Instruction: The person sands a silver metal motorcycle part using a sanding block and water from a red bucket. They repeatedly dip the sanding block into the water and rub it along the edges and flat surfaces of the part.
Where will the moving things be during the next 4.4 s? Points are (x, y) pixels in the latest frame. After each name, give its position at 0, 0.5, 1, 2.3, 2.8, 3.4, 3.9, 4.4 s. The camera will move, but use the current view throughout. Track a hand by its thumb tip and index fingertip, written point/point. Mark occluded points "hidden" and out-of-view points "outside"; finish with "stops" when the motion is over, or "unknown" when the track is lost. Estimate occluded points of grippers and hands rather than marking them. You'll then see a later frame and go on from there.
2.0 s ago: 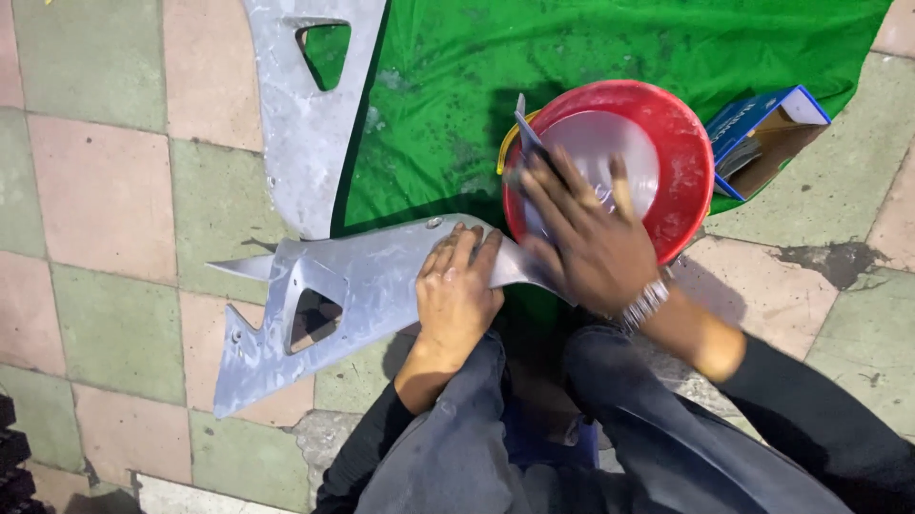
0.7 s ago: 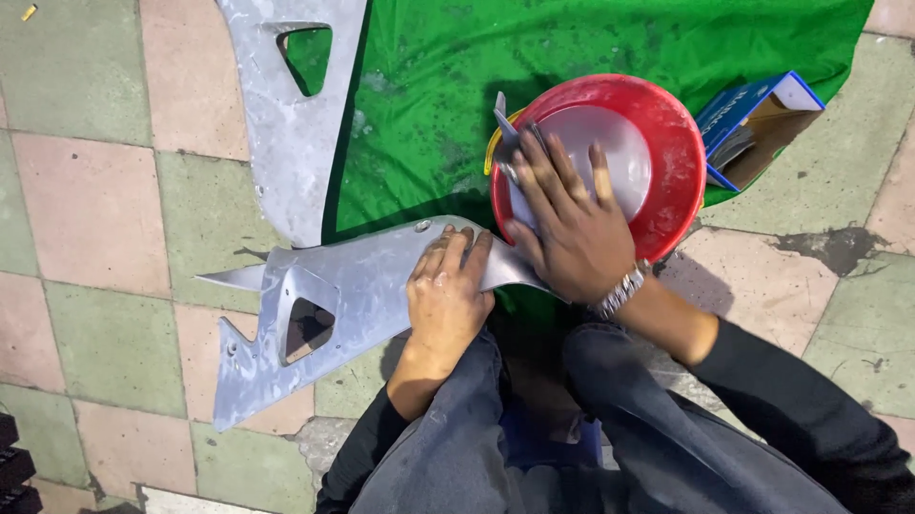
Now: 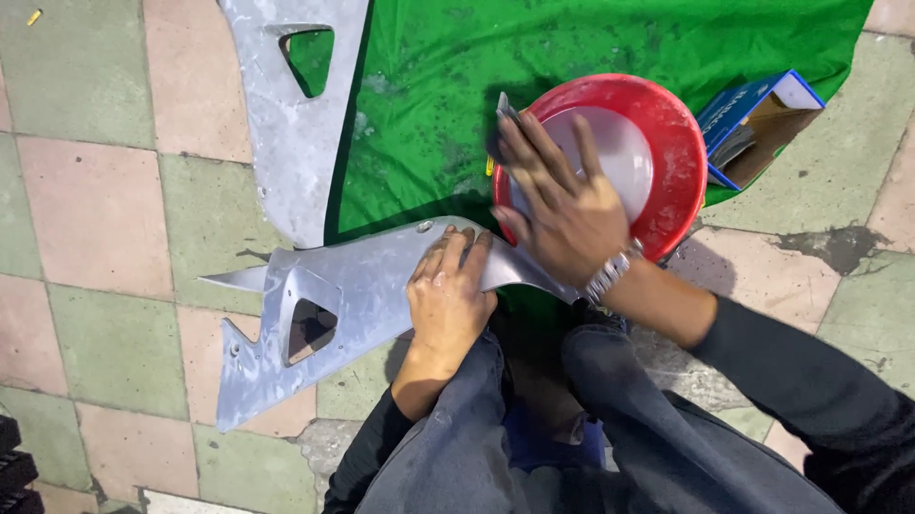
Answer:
dark gray sanding pad: (508, 137) (508, 157) (511, 158) (530, 167) (511, 161) (525, 172) (538, 200) (545, 202)
right hand: (486, 207)/(498, 140) (488, 228)/(483, 162) (492, 229)/(492, 164) (505, 232)/(504, 172) (496, 219)/(491, 164) (503, 239)/(497, 178) (525, 261)/(514, 203) (536, 256)/(518, 208)

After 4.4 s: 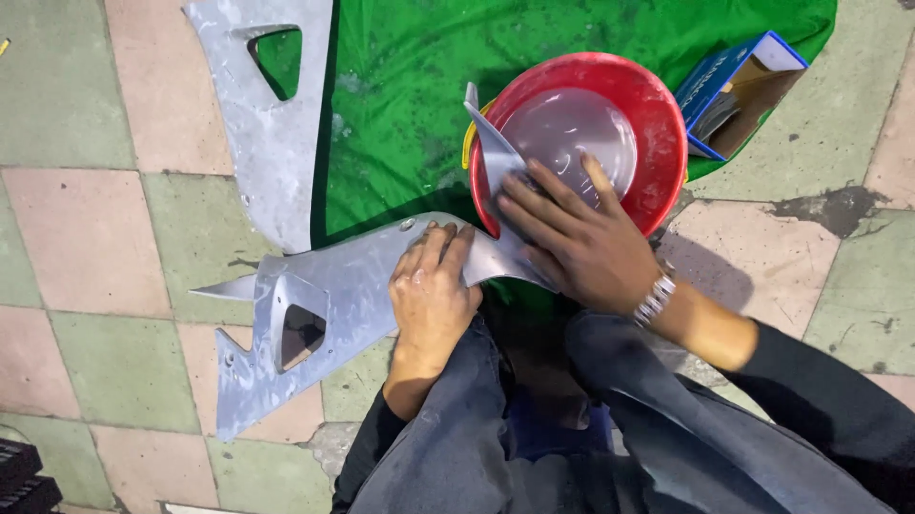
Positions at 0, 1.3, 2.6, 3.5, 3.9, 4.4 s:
dark gray sanding pad: (523, 190) (533, 213) (529, 225) (526, 228) (520, 215) (518, 227)
left hand: (457, 262)/(473, 229) (452, 281)/(470, 226) stops
right hand: (519, 246)/(496, 199) (539, 279)/(505, 232) (509, 313)/(499, 241) (515, 338)/(505, 252) (509, 310)/(490, 237) (506, 319)/(492, 233)

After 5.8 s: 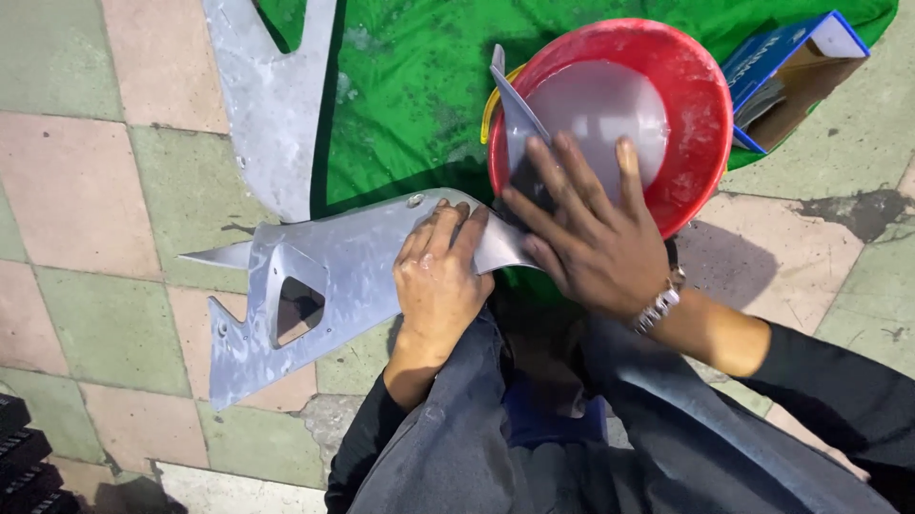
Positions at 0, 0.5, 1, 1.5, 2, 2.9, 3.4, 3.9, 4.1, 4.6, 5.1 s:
dark gray sanding pad: (536, 177) (546, 213) (564, 243) (580, 247) (549, 227) (573, 199) (553, 198) (595, 189) (594, 213) (584, 153) (549, 97)
right hand: (517, 239)/(499, 185) (534, 273)/(509, 219) (545, 350)/(544, 244) (557, 335)/(554, 262) (543, 296)/(523, 224) (529, 315)/(546, 219) (521, 295)/(537, 204) (553, 291)/(565, 199) (550, 319)/(573, 222) (536, 252)/(557, 161) (521, 192)/(526, 107)

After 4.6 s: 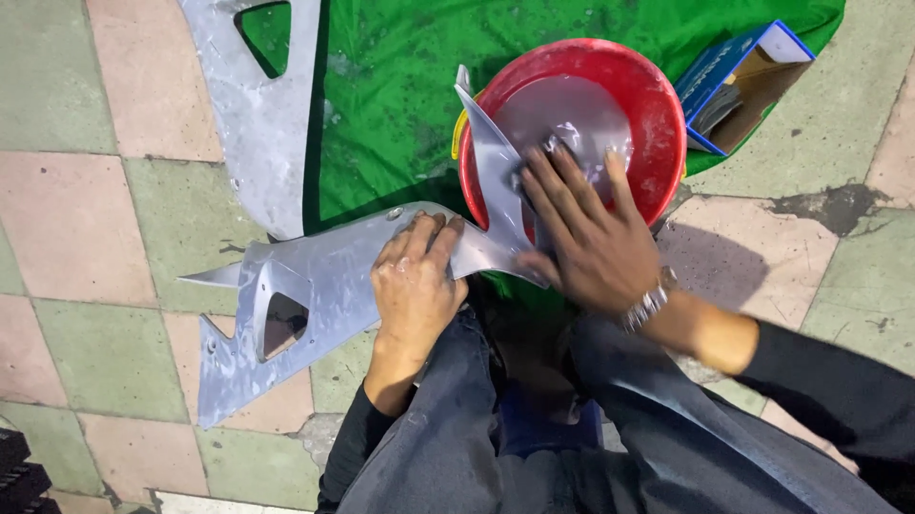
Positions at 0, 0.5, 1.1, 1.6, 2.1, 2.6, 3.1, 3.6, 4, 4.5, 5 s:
dark gray sanding pad: (546, 161) (508, 112) (486, 114) (493, 133) (503, 167) (466, 123) (508, 192) (528, 215) (549, 244) (533, 230) (517, 216)
left hand: (443, 267)/(456, 220) (444, 266)/(455, 218) (444, 270)/(453, 221) (444, 263)/(455, 221) (445, 264)/(456, 219) (443, 269)/(453, 221) (451, 269)/(455, 220) (461, 283)/(492, 165) (470, 281)/(498, 208) (465, 267)/(456, 231) (467, 256)/(453, 236)
right hand: (509, 258)/(522, 170) (489, 201)/(488, 122) (457, 205)/(457, 131) (462, 230)/(456, 147) (480, 252)/(478, 178) (451, 193)/(441, 119) (495, 273)/(486, 200) (531, 284)/(516, 228) (547, 290)/(525, 262) (589, 150)/(580, 151) (522, 260)/(502, 233)

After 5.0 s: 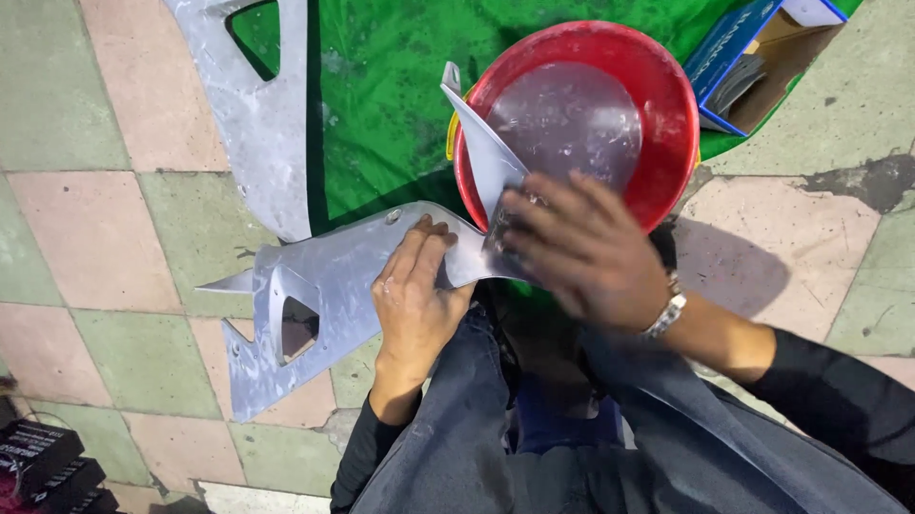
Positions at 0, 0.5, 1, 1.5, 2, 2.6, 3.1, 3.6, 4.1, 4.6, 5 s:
dark gray sanding pad: (515, 221) (489, 215) (496, 217) (527, 233) (544, 248) (522, 223) (502, 209) (479, 190) (493, 198) (473, 184) (469, 192)
right hand: (522, 267)/(500, 240) (490, 295)/(472, 231) (492, 327)/(474, 231) (523, 352)/(503, 256) (554, 357)/(520, 271) (537, 290)/(493, 246) (539, 299)/(488, 225) (480, 267)/(467, 191) (492, 271)/(485, 201) (470, 237)/(458, 176) (461, 239)/(458, 183)

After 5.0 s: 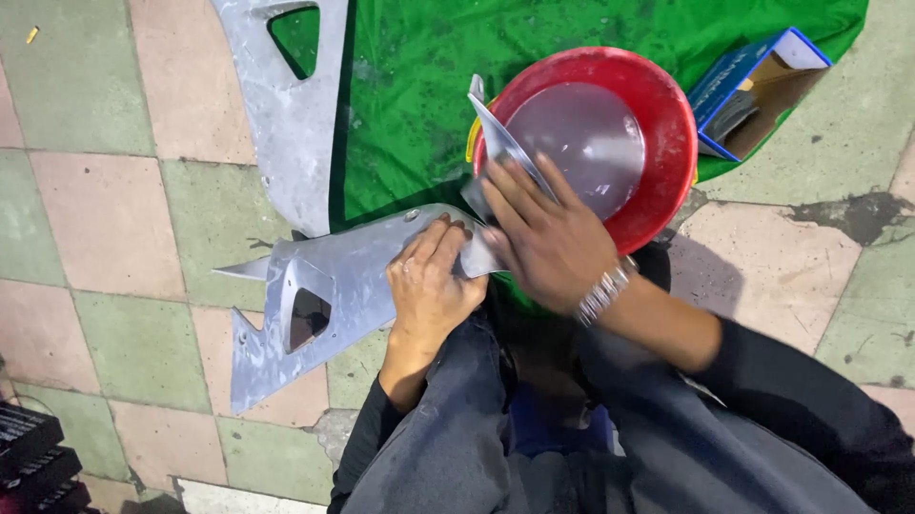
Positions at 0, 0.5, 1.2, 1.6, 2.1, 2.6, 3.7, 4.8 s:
dark gray sanding pad: (489, 190) (479, 170) (518, 210) (505, 215) (506, 216) (500, 204) (570, 211) (567, 208)
left hand: (473, 242)/(469, 241) (472, 244)/(467, 242) (471, 267)/(464, 239) (469, 267)/(462, 241) (469, 264)/(462, 239) (471, 265)/(464, 242) (471, 245)/(466, 240) (471, 262)/(460, 245)
right hand: (479, 233)/(479, 181) (467, 210)/(466, 167) (531, 279)/(504, 223) (503, 294)/(483, 227) (498, 308)/(485, 231) (492, 302)/(480, 222) (531, 304)/(552, 223) (555, 307)/(535, 232)

